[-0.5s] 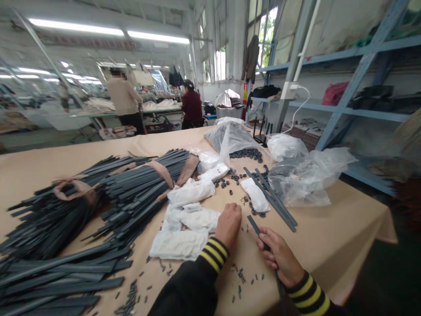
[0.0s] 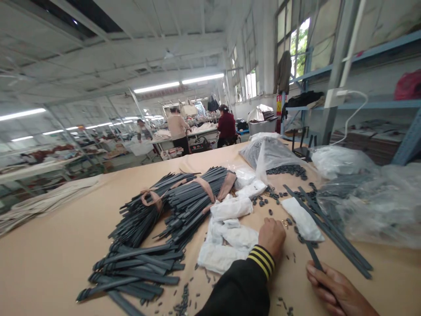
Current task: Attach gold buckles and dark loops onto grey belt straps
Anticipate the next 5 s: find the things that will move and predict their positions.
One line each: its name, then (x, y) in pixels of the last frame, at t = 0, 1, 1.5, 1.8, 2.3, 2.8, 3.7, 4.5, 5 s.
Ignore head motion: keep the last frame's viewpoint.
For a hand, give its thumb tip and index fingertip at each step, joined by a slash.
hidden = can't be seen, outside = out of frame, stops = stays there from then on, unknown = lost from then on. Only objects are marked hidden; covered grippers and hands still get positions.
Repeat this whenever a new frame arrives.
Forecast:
grey belt strap: (322, 275) hidden hidden hidden outside outside outside outside outside
gold buckle: hidden hidden hidden hidden (270, 315) outside outside outside outside

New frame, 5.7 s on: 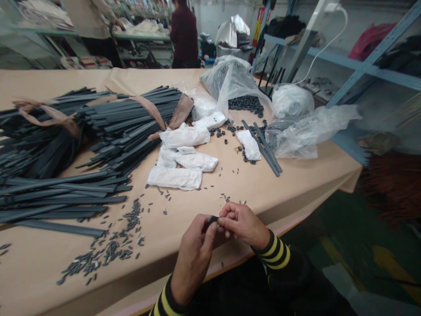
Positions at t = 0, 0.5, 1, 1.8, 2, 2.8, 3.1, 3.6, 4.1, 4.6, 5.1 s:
grey belt strap: (227, 226) (223, 238) (224, 214) (236, 195) (234, 186) (235, 186) (235, 186) (235, 188) (230, 208) (226, 207) (222, 208)
gold buckle: (218, 219) (213, 225) (206, 211) (200, 202) (198, 203) (203, 207) (200, 205) (201, 208) (198, 207) (199, 206) (205, 210)
dark belt loop: hidden hidden hidden (234, 163) (222, 198) (216, 202) (211, 204) (206, 206) (221, 209) (214, 208) (218, 208)
left hand: (216, 224)/(218, 225) (220, 228)/(216, 231) (213, 209)/(210, 219) (210, 199)/(208, 208) (208, 199)/(206, 207) (211, 205)/(210, 212) (207, 203)/(210, 210) (212, 208)/(212, 209) (211, 208)/(210, 211) (211, 206)/(210, 213) (211, 211)/(211, 214)
right hand: (217, 219)/(222, 219) (218, 230)/(219, 229) (217, 219)/(218, 224) (236, 168)/(236, 170) (221, 200)/(223, 202) (215, 209)/(218, 206) (212, 207)/(213, 205) (207, 206)/(210, 209) (228, 210)/(232, 215) (218, 211)/(222, 217) (217, 210)/(224, 216)

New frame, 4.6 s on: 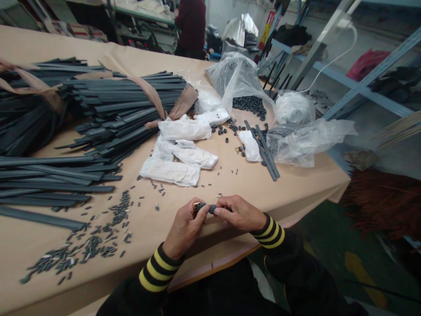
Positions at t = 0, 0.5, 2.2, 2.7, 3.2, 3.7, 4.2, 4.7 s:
grey belt strap: (225, 209) (220, 209) hidden (25, 153) (25, 153) (25, 153) (25, 153) hidden
grey belt strap: hidden hidden hidden (259, 137) (244, 151) (224, 218) (225, 213) (226, 215)
right hand: (216, 212)/(220, 219) (215, 211)/(221, 218) (248, 143)/(248, 145) (255, 147)/(259, 147) (246, 157)/(245, 158) (226, 217)/(229, 216) (226, 212)/(225, 212) (230, 214)/(223, 213)

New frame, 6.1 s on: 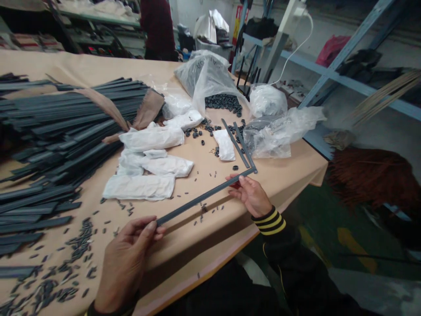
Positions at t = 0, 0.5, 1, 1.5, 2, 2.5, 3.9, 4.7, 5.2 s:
grey belt strap: (205, 196) (214, 234) (208, 231) (214, 234) (213, 245) (212, 248) (248, 202) (225, 200) (208, 208)
dark belt loop: (236, 168) (236, 168) (236, 168) (236, 168) (236, 168) (236, 168) (237, 161) (206, 202) (188, 215)
left hand: (161, 225)/(156, 220) (178, 213)/(182, 217) (177, 212)/(177, 215) (188, 224)/(191, 222) (181, 209)/(183, 218) (179, 204)/(176, 199) (235, 168)/(239, 171) (208, 207)/(208, 208) (191, 219)/(199, 213)
right hand: (241, 177)/(235, 177) (189, 223)/(192, 232) (188, 224)/(191, 223) (187, 223)/(188, 223) (184, 217)/(182, 220) (182, 219)/(180, 222) (247, 169)/(245, 172) (208, 202)/(208, 204) (188, 216)/(195, 216)

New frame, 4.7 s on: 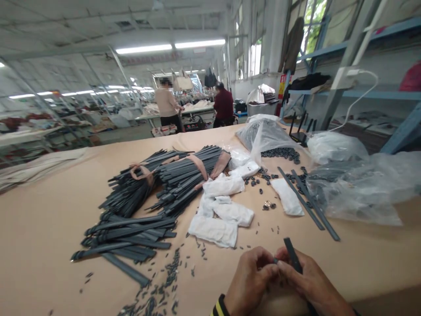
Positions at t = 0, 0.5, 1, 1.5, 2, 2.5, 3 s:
grey belt strap: (297, 266) (277, 270) (267, 267) (264, 289) (262, 280) (257, 277) (263, 253)
dark belt loop: (275, 261) (254, 272) (242, 274) (254, 285) (255, 273) hidden hidden
left hand: (277, 268)/(277, 270) (259, 278)/(267, 273) (246, 270)/(248, 268) (253, 280)/(257, 277) (254, 276)/(254, 275) (258, 277)/(255, 290) (252, 241)/(250, 252)
right hand: (277, 261)/(275, 263) (256, 272)/(262, 275) (259, 267)/(257, 279) (259, 293)/(271, 315) (253, 282)/(256, 290) (252, 278)/(251, 282) (273, 260)/(271, 267)

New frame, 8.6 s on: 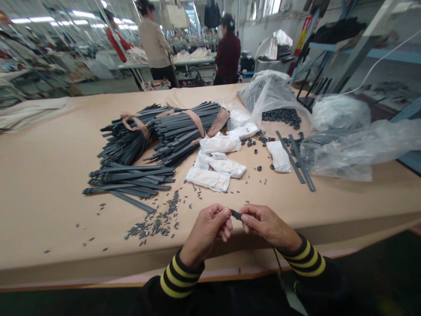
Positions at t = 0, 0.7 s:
gold buckle: (230, 211) (237, 214)
right hand: (241, 217)/(238, 223) (239, 216)/(239, 214)

